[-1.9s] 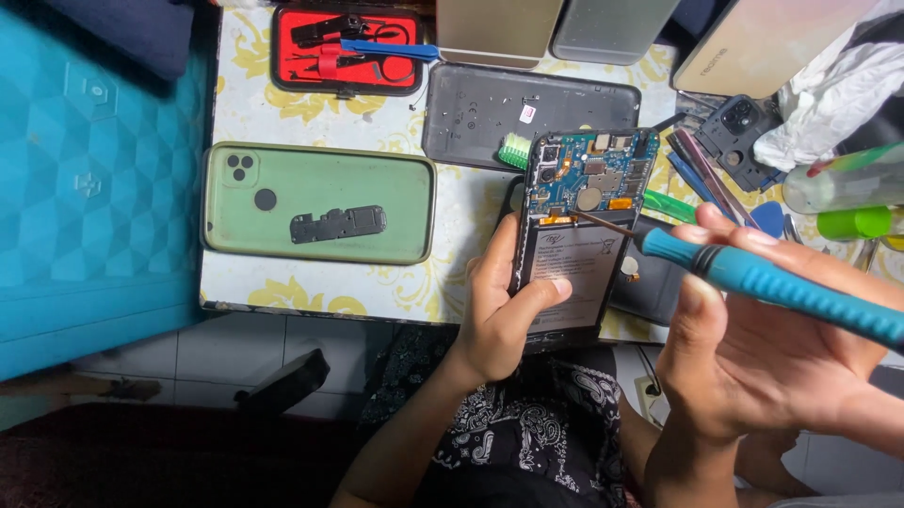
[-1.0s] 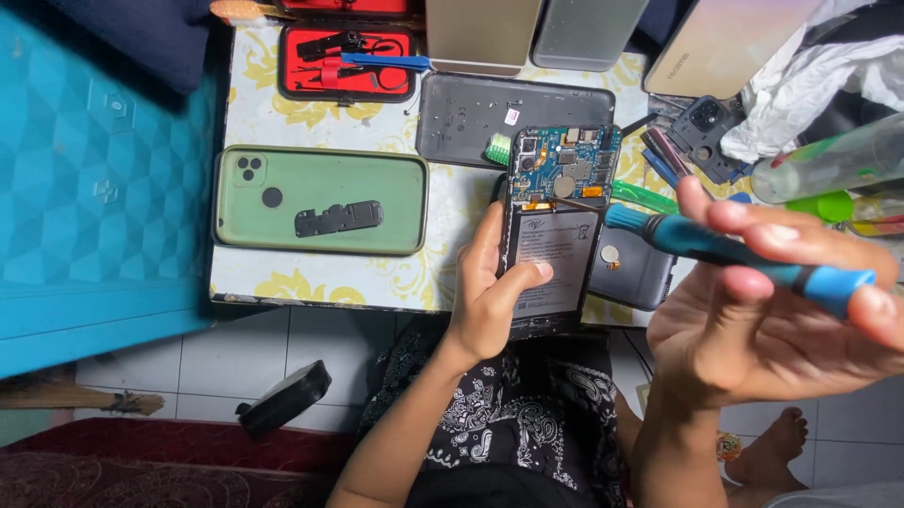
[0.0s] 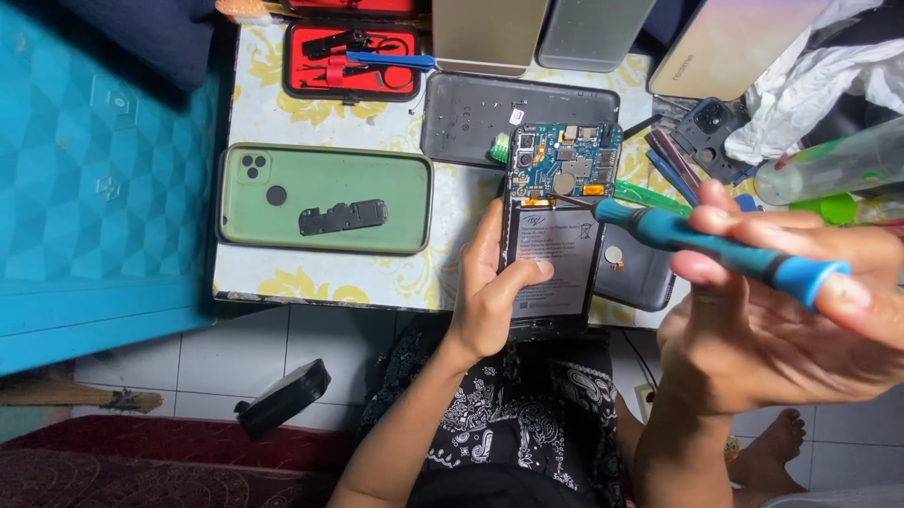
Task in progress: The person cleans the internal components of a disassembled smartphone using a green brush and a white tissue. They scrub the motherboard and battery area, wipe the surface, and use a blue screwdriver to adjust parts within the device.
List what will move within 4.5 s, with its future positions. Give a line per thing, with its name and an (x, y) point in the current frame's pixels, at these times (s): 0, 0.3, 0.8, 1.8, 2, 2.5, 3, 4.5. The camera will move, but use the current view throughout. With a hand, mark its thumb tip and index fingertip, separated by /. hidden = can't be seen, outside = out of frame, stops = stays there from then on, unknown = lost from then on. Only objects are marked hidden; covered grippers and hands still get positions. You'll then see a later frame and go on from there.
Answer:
left hand: (544, 260)/(547, 213) (545, 260)/(549, 210) (547, 263)/(550, 215) (545, 264)/(549, 227) (546, 264)/(549, 228) (549, 265)/(554, 231) (546, 264)/(551, 229) (559, 246)/(547, 203)
right hand: (686, 238)/(829, 282) (651, 219)/(853, 271) (642, 218)/(820, 263) (644, 227)/(851, 294) (643, 235)/(858, 302) (664, 252)/(848, 299) (644, 243)/(841, 310) (622, 215)/(822, 252)

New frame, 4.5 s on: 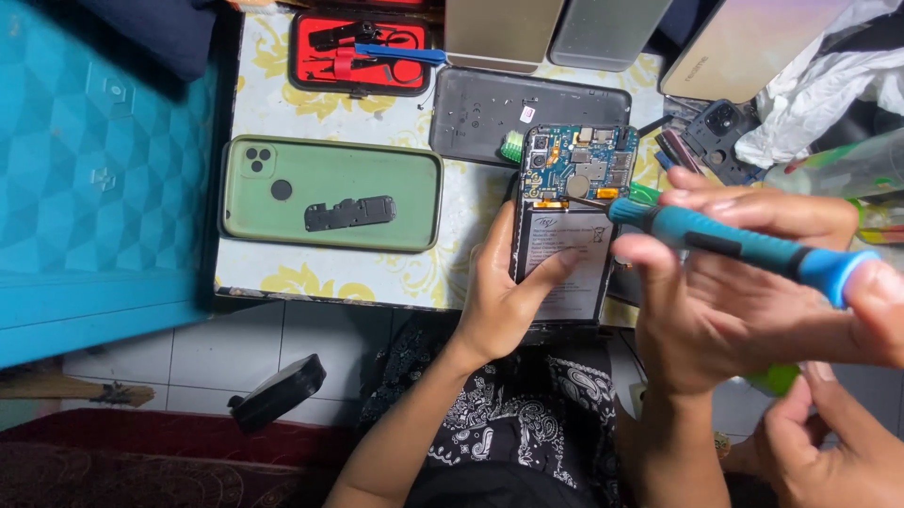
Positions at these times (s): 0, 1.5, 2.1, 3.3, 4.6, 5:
blue screwdriver: (720, 238) (727, 243) (729, 250) (727, 251) (721, 254) (709, 266)
right hand: (646, 220)/(872, 265) (656, 227)/(893, 277) (658, 233)/(877, 283) (636, 275)/(882, 304) (694, 253)/(871, 308) (683, 264)/(840, 311)

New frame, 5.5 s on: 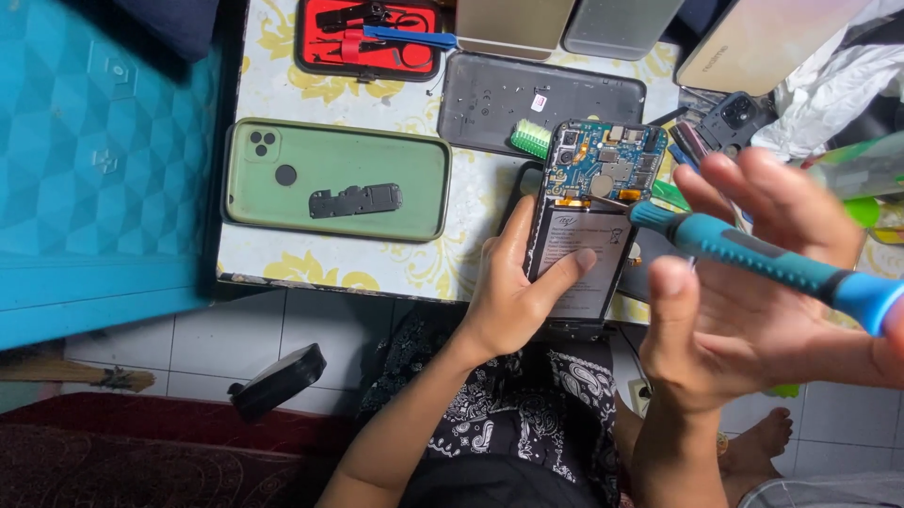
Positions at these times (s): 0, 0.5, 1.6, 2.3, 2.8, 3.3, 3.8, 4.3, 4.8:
blue screwdriver: (746, 251) (760, 241) (743, 260) (740, 270) (737, 276) (757, 257) (738, 267) (747, 266) (746, 265)
right hand: (662, 257)/outside (741, 234)/outside (730, 245)/outside (703, 253)/(828, 268) (710, 248)/(824, 295) (713, 224)/(829, 261) (700, 255)/(899, 311) (677, 292)/(797, 250) (672, 248)/(817, 254)

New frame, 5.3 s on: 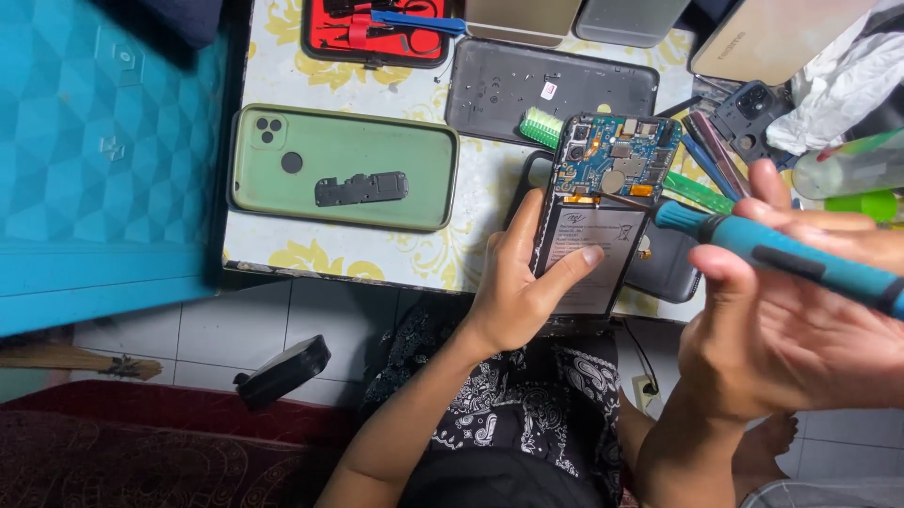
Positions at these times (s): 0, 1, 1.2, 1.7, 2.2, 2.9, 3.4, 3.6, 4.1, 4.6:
disassembled smartphone: (600, 222) (601, 224) (601, 223) (602, 222) (601, 224) (604, 224) (601, 221) (561, 216) (494, 209) (493, 211)
blue screwdriver: (763, 247) (763, 251) (761, 255) (761, 251) (759, 247) (761, 252) (776, 244) (794, 161) (717, 121) (677, 168)
left hand: (595, 249)/(588, 212) (597, 251)/(590, 210) (598, 249)/(591, 207) (596, 250)/(589, 212) (596, 254)/(588, 218) (595, 254)/(589, 216) (591, 248)/(586, 214) (565, 233)/(553, 194) (505, 228)/(484, 180) (502, 225)/(481, 175)
right hand: (719, 227)/(824, 256) (728, 293)/(842, 257) (721, 237)/(782, 233) (719, 242)/(780, 234) (728, 297)/(839, 232) (748, 238)/(778, 246) (796, 254)/(830, 243) (848, 173)/(885, 162) (695, 103)/(835, 123) (665, 179)/(693, 166)

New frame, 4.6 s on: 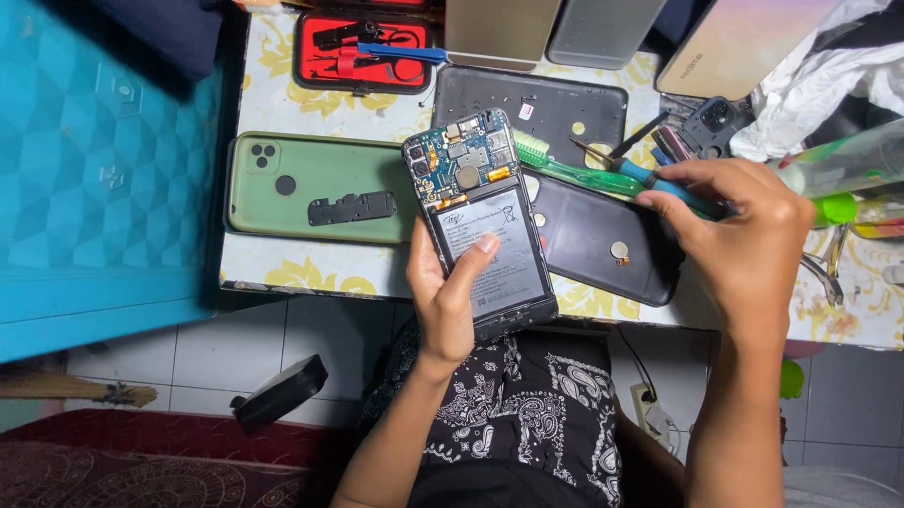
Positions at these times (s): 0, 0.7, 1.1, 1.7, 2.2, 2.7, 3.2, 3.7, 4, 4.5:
green toothbrush: (586, 175) (586, 175) (586, 175) (586, 175) (595, 180) (610, 154) (747, 156) (760, 182) (744, 183) (742, 215)
right hand: (640, 188)/(664, 176) (573, 145)/(570, 127) (569, 139)/(565, 132) (570, 118)/(557, 107) (586, 196)/(598, 170) (613, 177)/(615, 168) (769, 186)/(773, 161) (607, 266)/(610, 318) (603, 251)/(610, 310) (576, 275)/(618, 345)

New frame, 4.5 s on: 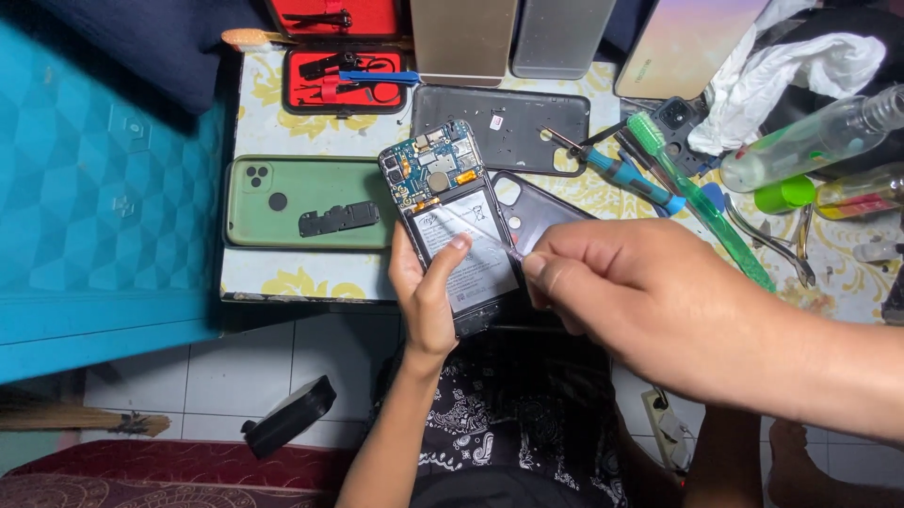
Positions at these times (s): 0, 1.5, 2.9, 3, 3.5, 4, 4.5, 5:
disassembled smartphone: (453, 226) (452, 229) (522, 218) (525, 218) (529, 218) (532, 221) (504, 216) (510, 215)
black phone case: (541, 214) (571, 227) stops
left hand: (462, 234)/(438, 191) (458, 236)/(440, 195) (479, 204)/(546, 192) (479, 203)/(538, 192) (491, 213)/(540, 196) (495, 221)/(548, 204) (460, 206)/(543, 194) (461, 206)/(547, 200)
right hand: (532, 257)/(572, 318) (602, 277)/(610, 229) (543, 238)/(548, 203) (518, 242)/(532, 181) (491, 236)/(533, 179) (510, 236)/(536, 188) (526, 295)/(523, 277) (529, 308)/(531, 300)

